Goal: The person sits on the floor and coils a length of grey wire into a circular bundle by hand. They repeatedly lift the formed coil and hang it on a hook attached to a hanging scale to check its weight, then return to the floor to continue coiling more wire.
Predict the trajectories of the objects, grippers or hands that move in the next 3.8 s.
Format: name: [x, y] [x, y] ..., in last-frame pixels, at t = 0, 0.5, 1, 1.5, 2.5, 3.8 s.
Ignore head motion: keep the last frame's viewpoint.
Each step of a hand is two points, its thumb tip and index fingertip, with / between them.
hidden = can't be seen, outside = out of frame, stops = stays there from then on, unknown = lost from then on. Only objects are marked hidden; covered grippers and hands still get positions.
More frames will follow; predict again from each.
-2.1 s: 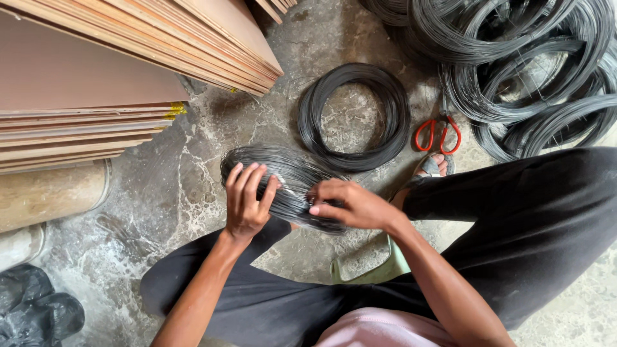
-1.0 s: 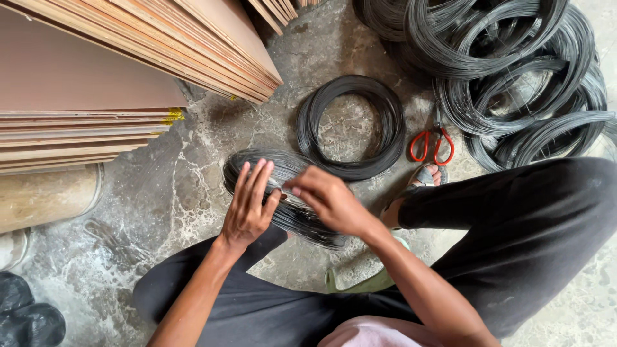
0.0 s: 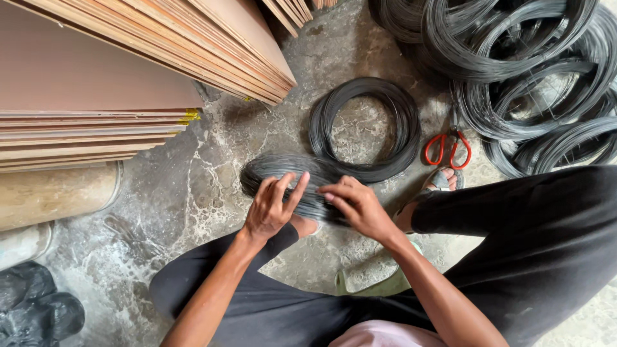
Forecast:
loose grey wire coil: [299, 189] [309, 197] [308, 195] [314, 201] [307, 194] [303, 208]
left hand: [290, 189]/[308, 174] [299, 192]/[295, 190] [308, 190]/[301, 186] [305, 196]/[303, 197] [295, 195]/[307, 184] [305, 195]/[300, 193]
right hand: [327, 197]/[318, 192] [364, 131]/[408, 108] [328, 184]/[317, 176] [371, 145]/[409, 120] [325, 206]/[323, 200] [311, 238]/[308, 195]

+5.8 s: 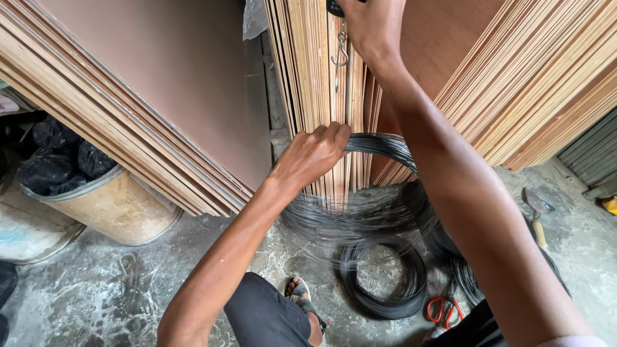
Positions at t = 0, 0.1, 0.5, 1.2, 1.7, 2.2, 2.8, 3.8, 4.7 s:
loose grey wire coil: [357, 193] [357, 192] [354, 178] [349, 147] [346, 152] [350, 149] [349, 139] [345, 146] [346, 143]
black hanging scale with hook: hidden [339, 9] [350, 10] [353, 7] [349, 13] [350, 7] stops
left hand: [334, 135]/[339, 134] [328, 133]/[336, 132] [323, 119]/[329, 113] [317, 86]/[328, 78] [335, 104]/[333, 89] [337, 106]/[337, 93] [343, 104]/[336, 60] [338, 112]/[328, 65] [336, 110]/[329, 65]

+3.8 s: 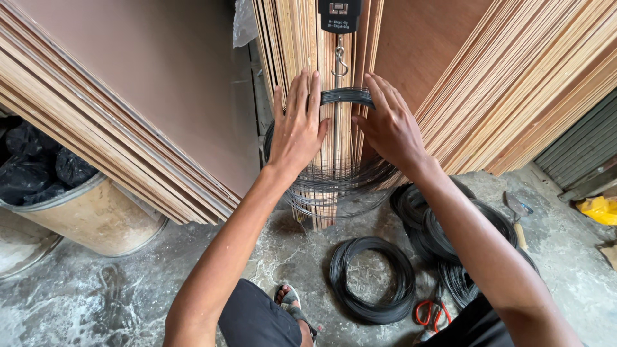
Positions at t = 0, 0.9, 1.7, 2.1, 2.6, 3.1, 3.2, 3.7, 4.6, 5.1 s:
left hand: [328, 117]/[318, 71] [325, 115]/[319, 72] [313, 100]/[324, 86] [313, 88]/[324, 81] [314, 88]/[323, 82] [315, 93]/[324, 85] [314, 94]/[325, 82] [312, 91]/[326, 82] [341, 103]/[328, 67] [329, 103]/[319, 61]
right hand: [353, 117]/[366, 75] [354, 119]/[367, 78] [329, 51]/[349, 23] [324, 27]/[339, 9] [324, 66]/[335, 56] [329, 66]/[338, 62] [331, 66]/[340, 62] [333, 68]/[335, 59] [347, 81]/[366, 44] [347, 83]/[373, 43]

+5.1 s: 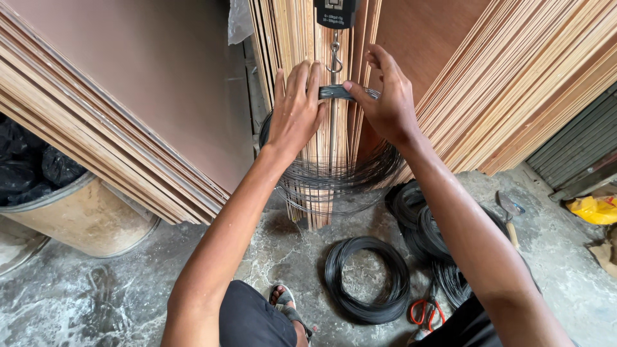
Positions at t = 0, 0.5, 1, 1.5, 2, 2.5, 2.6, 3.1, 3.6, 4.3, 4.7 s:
loose grey wire coil: [333, 147] [331, 151] [330, 154] [335, 151] [347, 162] [368, 191] [364, 205] [356, 252] [344, 275] stops
black hanging scale with hook: [335, 14] [340, 13] [347, 14] [348, 13] [361, 15] [346, 41] hidden hidden hidden hidden hidden
left hand: [326, 104]/[316, 61] [318, 101]/[324, 87] [320, 90]/[324, 88] [316, 80]/[324, 82] [347, 112]/[338, 104] [344, 153]/[338, 146] [353, 154]/[343, 153] [366, 231]/[358, 224] [339, 263]/[342, 252] [339, 269]/[334, 270] [336, 273]/[334, 275]
right hand: [346, 83]/[373, 43] [328, 9]/outside [340, 6]/[345, 5] [339, 7]/[343, 5] [355, 6]/outside [356, 101]/[362, 69] [369, 155]/[363, 114] [384, 247]/[385, 232] [376, 284]/[377, 271] [390, 285]/[418, 290] [391, 266]/[388, 266]

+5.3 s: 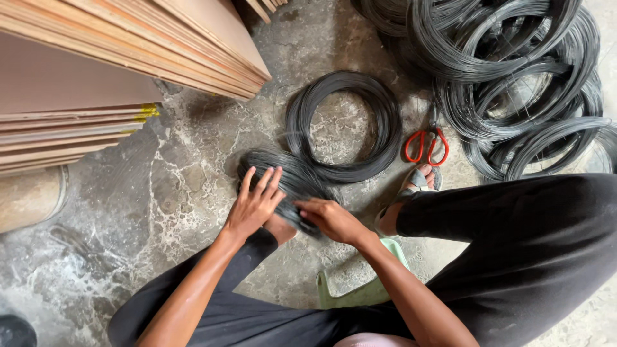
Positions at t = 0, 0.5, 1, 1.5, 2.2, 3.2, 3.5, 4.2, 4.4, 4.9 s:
loose grey wire coil: [287, 191] [270, 203] [259, 213] [276, 199] [277, 205] [279, 204] [280, 207] [280, 205] [287, 204] [263, 218]
left hand: [285, 193]/[275, 189] [269, 225]/[258, 226] [252, 222]/[240, 225] [275, 202]/[267, 197] [272, 209]/[268, 208] [267, 206]/[277, 197] [274, 211]/[268, 207] [273, 208]/[269, 204] [264, 209]/[281, 195] [259, 226]/[260, 223]
right hand: [300, 211]/[290, 205] [371, 146]/[389, 156] [383, 134]/[392, 131] [289, 213]/[284, 206] [375, 140]/[384, 138] [278, 220]/[278, 223] [347, 146]/[384, 120] [284, 219]/[279, 209] [278, 229]/[270, 218] [339, 166]/[338, 178]

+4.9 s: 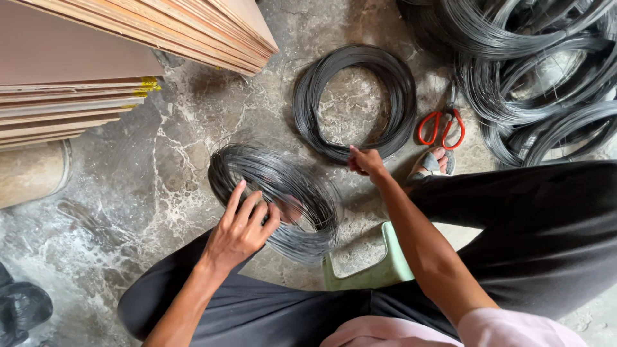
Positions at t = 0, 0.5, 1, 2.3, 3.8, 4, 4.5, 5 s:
loose grey wire coil: [275, 202] [274, 207] [275, 195] [309, 188] [275, 204] [279, 196] [296, 186] [300, 176]
left hand: [270, 211]/[271, 207] [261, 215]/[263, 212] [268, 206]/[272, 201] [293, 189]/[301, 182] [265, 211]/[268, 209] [271, 201]/[274, 200] [290, 186]/[298, 178] [289, 179]/[297, 171]
right hand: [350, 147]/[349, 160] [361, 143]/[356, 155] [390, 133]/[402, 135] [301, 217]/[296, 211] [382, 143]/[383, 146] [416, 105]/[417, 109] [357, 140]/[351, 134] [326, 214]/[321, 213]

